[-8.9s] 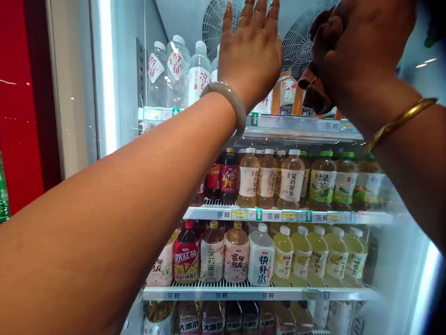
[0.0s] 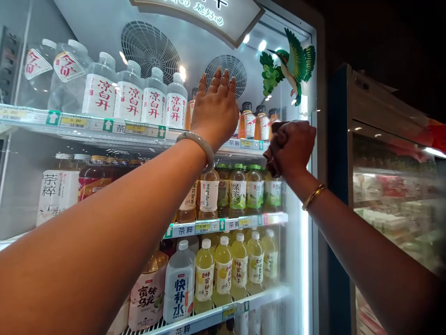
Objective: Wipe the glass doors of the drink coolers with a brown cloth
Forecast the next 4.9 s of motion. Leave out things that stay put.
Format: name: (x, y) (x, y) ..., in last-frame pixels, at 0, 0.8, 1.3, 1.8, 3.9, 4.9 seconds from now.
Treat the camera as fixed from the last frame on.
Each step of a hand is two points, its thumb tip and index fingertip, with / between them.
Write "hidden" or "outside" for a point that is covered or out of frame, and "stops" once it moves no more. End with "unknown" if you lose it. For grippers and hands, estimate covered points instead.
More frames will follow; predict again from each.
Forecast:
brown cloth: (276, 149) (281, 148) (279, 156) (288, 190) (228, 191) (199, 229)
left hand: (237, 105)/(233, 79) (249, 128)/(245, 105) (248, 164)/(248, 134) (250, 185)/(253, 157) (265, 229)/(252, 190) (196, 237)/(205, 218)
right hand: (275, 136)/(277, 135) (280, 139)/(282, 135) (283, 152)/(282, 149) (284, 184)/(283, 175) (234, 233)/(237, 201) (231, 242)/(223, 225)

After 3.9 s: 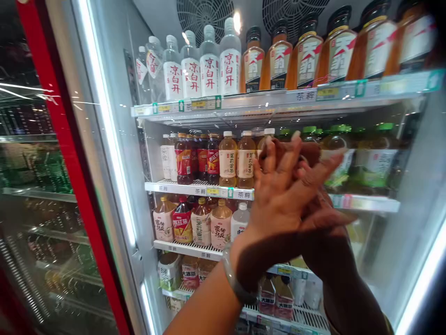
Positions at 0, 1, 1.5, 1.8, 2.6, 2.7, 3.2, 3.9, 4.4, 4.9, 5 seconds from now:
brown cloth: (289, 158) (254, 194) (253, 219) (261, 230) (233, 233) (245, 245) (238, 249) (212, 238) (178, 229) (196, 244) (188, 237)
left hand: (345, 211)/(329, 157) (251, 200)/(260, 185) (250, 219)/(260, 210) (256, 234)/(266, 227) (231, 234)/(234, 229) (240, 248)/(247, 248) (234, 253)/(243, 252) (212, 239)/(214, 234) (184, 231)/(178, 224) (196, 250)/(202, 246) (190, 244)/(194, 239)
right hand: (293, 205)/(301, 170) (289, 214)/(280, 195) (281, 226)/(277, 208) (277, 238)/(270, 222) (266, 253)/(258, 234) (267, 254)/(258, 236) (264, 253)/(257, 240) (261, 252)/(254, 238) (256, 253)/(251, 241) (233, 254)/(236, 237) (232, 253)/(236, 236)

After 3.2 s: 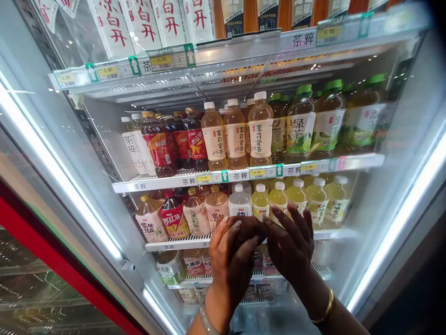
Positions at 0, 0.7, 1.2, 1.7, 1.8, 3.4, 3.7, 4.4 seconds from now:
brown cloth: (245, 234) (215, 231) (172, 231) (198, 242) (186, 236) (157, 247) (153, 254) (146, 265)
left hand: (242, 239)/(252, 238) (214, 231)/(217, 227) (179, 231)/(170, 226) (198, 247)/(205, 243) (190, 243)/(194, 237) (164, 247)/(160, 245) unknown
right hand: (272, 231)/(264, 220) (269, 231)/(261, 219) (263, 233)/(257, 222) (239, 239)/(241, 222) (239, 239)/(241, 222) (179, 244)/(170, 226) (180, 246)/(167, 229) (173, 249)/(162, 233)

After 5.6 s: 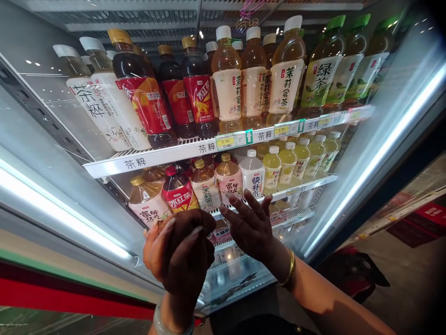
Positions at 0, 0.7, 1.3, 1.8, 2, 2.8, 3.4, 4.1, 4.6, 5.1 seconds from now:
brown cloth: (191, 234) (228, 232) (238, 221) (254, 213) (259, 210) (245, 215) (268, 200) (303, 201) (311, 195) (319, 193)
left hand: (204, 231)/(204, 237) (229, 231)/(235, 229) (235, 220)/(243, 220) (256, 212)/(265, 214) (258, 213)/(267, 216) (255, 213)/(260, 220) (272, 203)/(281, 205) (302, 204)/(314, 202) (310, 200)/(323, 197) (311, 199)/(328, 195)
right hand: (232, 221)/(218, 210) (250, 215)/(245, 201) (266, 212)/(258, 199) (281, 209)/(276, 195) (287, 204)/(288, 188) (287, 203)/(291, 187) (294, 199)/(294, 188) (313, 189)/(325, 174) (319, 189)/(326, 176) (330, 185)/(339, 171)

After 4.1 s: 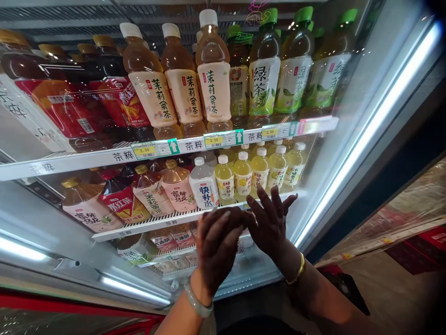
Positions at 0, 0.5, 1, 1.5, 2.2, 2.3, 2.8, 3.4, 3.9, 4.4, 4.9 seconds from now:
brown cloth: (229, 225) (238, 219) (249, 219) (263, 217) (263, 214) (261, 204) (280, 203) (293, 210) (304, 206) (308, 208) (310, 215)
left hand: (230, 228)/(236, 229) (238, 225)/(247, 225) (242, 224)/(254, 223) (260, 224)/(272, 223) (257, 220)/(272, 218) (260, 212)/(274, 209) (275, 210)/(291, 207) (291, 243)/(299, 214) (286, 229)/(288, 205) (301, 230)/(304, 207) (301, 231)/(302, 209)
right hand: (249, 212)/(249, 200) (257, 212)/(255, 201) (270, 208)/(268, 197) (279, 206)/(281, 193) (288, 208)/(290, 194) (293, 206)/(297, 191) (304, 206)/(312, 191) (287, 233)/(302, 212) (300, 214)/(301, 207) (306, 221)/(304, 211) (309, 222)/(313, 214)

